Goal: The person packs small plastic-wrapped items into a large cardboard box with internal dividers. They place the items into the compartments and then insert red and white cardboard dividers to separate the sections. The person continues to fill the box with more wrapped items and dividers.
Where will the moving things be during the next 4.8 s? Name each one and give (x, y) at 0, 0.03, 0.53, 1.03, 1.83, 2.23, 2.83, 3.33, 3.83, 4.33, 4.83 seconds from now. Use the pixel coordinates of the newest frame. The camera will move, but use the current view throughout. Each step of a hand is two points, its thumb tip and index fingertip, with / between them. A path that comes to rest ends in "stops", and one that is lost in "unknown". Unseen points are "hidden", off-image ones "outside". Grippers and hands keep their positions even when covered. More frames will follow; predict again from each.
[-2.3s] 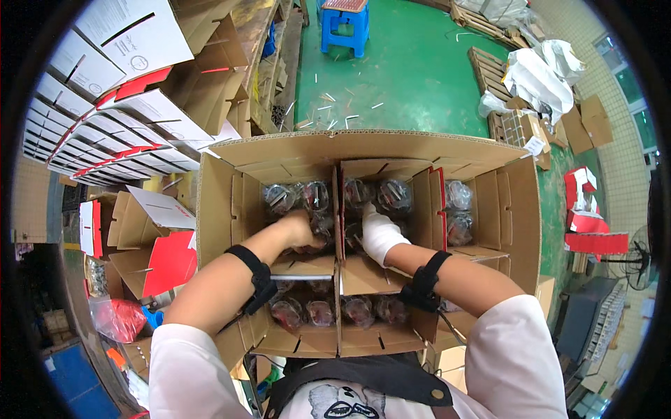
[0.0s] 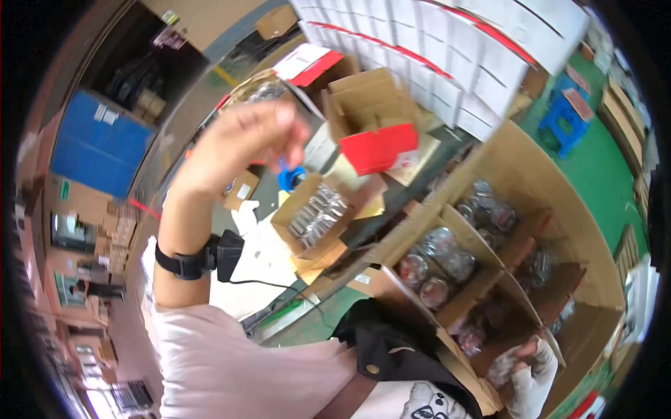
bunch of plastic-wrapped metal tubes: (308, 218) (308, 218) (308, 218) (305, 226) (225, 221) (235, 232) (233, 242) (451, 244) (456, 247) (417, 240) hidden
bunch of plastic-wrapped metal tubes: (323, 225) (323, 225) (323, 225) (323, 225) (315, 247) (314, 253) (329, 247) (571, 349) (568, 310) (564, 285) (564, 291)
left hand: (300, 135)/(316, 141) (265, 154)/(277, 158) (305, 224)/(325, 204) (301, 231)/(320, 219) (251, 234)/(261, 223) (257, 245)/(266, 227) (244, 260)/(254, 233) (427, 234)/(430, 222) (431, 257)/(428, 246) (428, 251)/(428, 250) (427, 279)/(421, 276)
right hand: (512, 363)/(511, 351) (500, 367)/(499, 350) (315, 253)/(320, 250) (326, 267)/(331, 265) (321, 241)/(328, 228) (317, 244)/(322, 239) (312, 273)/(324, 253) (566, 341)/(569, 340) (555, 274)/(558, 274) (563, 286)/(566, 285) (568, 291)/(570, 285)

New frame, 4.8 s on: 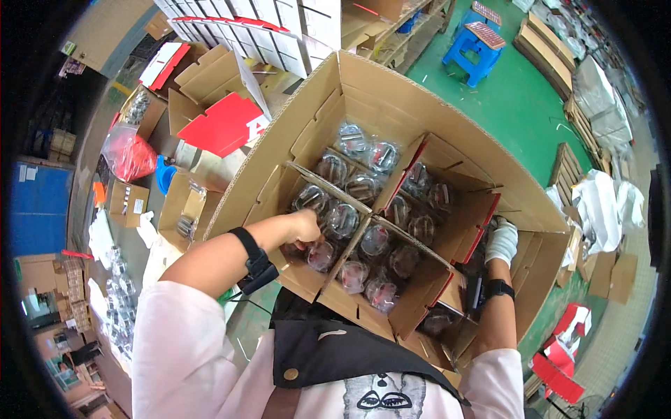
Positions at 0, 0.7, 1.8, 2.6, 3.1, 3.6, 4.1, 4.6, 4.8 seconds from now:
bunch of plastic-wrapped metal tubes: (186, 225) (186, 225) (186, 225) (186, 225) (205, 234) (195, 221) (184, 206) (184, 205) (177, 208)
bunch of plastic-wrapped metal tubes: (210, 190) (210, 190) (210, 190) (210, 190) (210, 190) (202, 188) (185, 199) (163, 214) (171, 209)
left hand: (320, 241)/(316, 238) (314, 258)/(297, 252) (289, 241)/(283, 236) (183, 250)/(185, 243) (194, 231)/(202, 216) (200, 231)/(205, 219) (190, 216)/(190, 205) (183, 206)/(192, 197) (175, 206)/(188, 196)
right hand: (497, 225)/(499, 218) (446, 234)/(451, 232) (475, 244)/(475, 235) unknown

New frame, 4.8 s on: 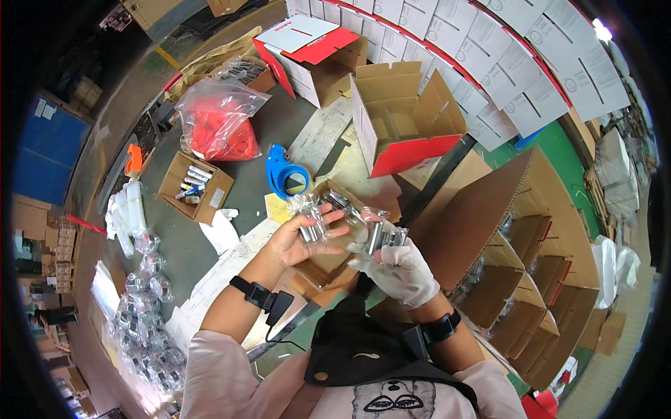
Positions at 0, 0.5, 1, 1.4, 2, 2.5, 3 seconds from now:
bunch of plastic-wrapped metal tubes: (309, 220) (298, 236) (287, 253) (284, 264) (413, 322) (513, 298) (478, 265)
bunch of plastic-wrapped metal tubes: (384, 237) (391, 232) (344, 201) (337, 227) (566, 333) (553, 366) (529, 315)
left hand: (319, 220)/(332, 210) (324, 219)/(324, 213) (299, 253)/(300, 247) (290, 261)/(295, 248) (411, 339)/(421, 304) (504, 313)/(501, 308) (475, 280)/(474, 270)
right hand: (382, 256)/(367, 216) (384, 235)/(386, 216) (345, 221)/(345, 219) (329, 241)/(328, 224) (573, 351)/(570, 310) (550, 367)/(556, 354) (532, 323)/(531, 320)

